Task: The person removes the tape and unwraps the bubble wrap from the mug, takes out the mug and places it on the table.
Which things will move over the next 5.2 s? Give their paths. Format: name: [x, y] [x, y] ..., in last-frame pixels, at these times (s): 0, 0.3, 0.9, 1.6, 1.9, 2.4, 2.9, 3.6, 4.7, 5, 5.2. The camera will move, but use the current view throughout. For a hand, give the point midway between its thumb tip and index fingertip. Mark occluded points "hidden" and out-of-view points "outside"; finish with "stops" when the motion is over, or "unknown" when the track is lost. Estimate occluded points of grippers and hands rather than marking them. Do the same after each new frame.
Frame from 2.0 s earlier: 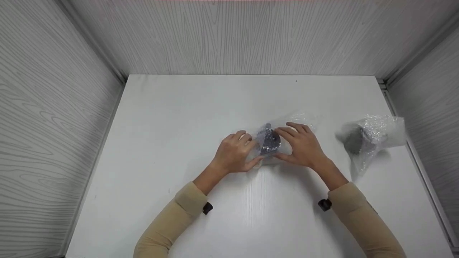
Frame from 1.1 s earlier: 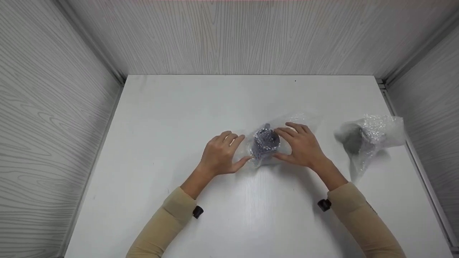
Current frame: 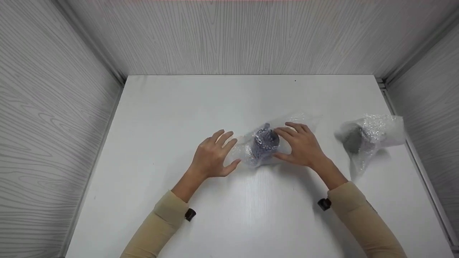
left hand: [235, 146] [232, 149] [227, 155] [221, 163] [220, 167] [219, 170] [217, 168] [214, 169] [240, 151] [247, 146] [250, 143]

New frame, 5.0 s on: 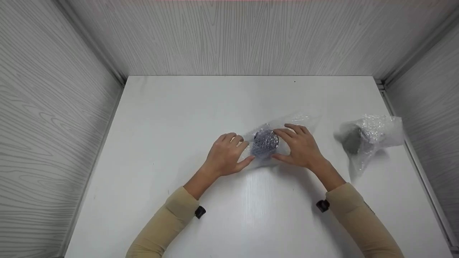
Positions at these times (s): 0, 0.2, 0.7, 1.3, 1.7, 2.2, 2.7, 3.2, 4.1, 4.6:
clear bubble wrap sheet: [265, 145] [264, 144] [265, 144] [265, 144] [265, 144] [264, 147] [262, 149] [262, 151] [261, 155] [261, 157]
left hand: [247, 146] [250, 143] [250, 138] [249, 139] [249, 141] [248, 147] [247, 155] [249, 162] [251, 178] [253, 184]

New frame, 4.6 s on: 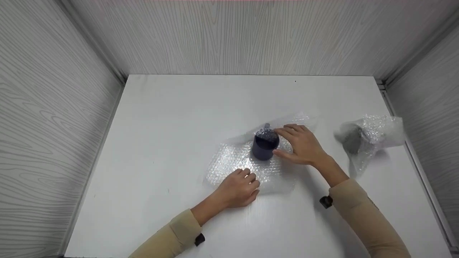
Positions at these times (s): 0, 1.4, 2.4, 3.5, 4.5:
left hand: [253, 183] [240, 165] [231, 159] stops

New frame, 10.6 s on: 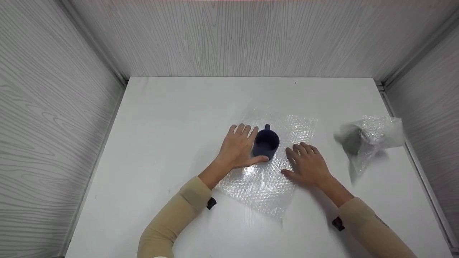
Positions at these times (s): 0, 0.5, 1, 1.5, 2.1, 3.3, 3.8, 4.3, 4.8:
dark blue mug: [266, 145] [266, 145] [266, 144] [267, 144] [266, 144] [236, 136] [205, 136] [182, 138] [157, 141]
left hand: [259, 140] [269, 136] [270, 136] [271, 137] [270, 137] [240, 126] [209, 126] [184, 128] [159, 132]

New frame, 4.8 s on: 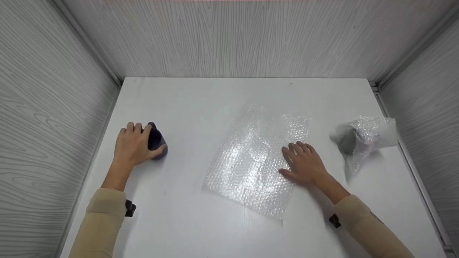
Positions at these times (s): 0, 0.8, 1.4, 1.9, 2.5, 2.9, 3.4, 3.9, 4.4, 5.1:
dark blue mug: [152, 143] [137, 144] [134, 143] stops
clear bubble wrap sheet: [258, 161] [258, 161] [258, 160] [260, 159] [262, 158] [264, 157] [266, 154] [269, 152] [273, 151] [275, 146]
left hand: [154, 133] [136, 135] [135, 134] [160, 131] [221, 157] [230, 169] [230, 175] [232, 175] [237, 173] [241, 168]
right hand: [278, 155] [279, 155] [279, 155] [280, 154] [281, 150] [283, 148] [285, 144] [287, 143] [290, 148] [287, 156]

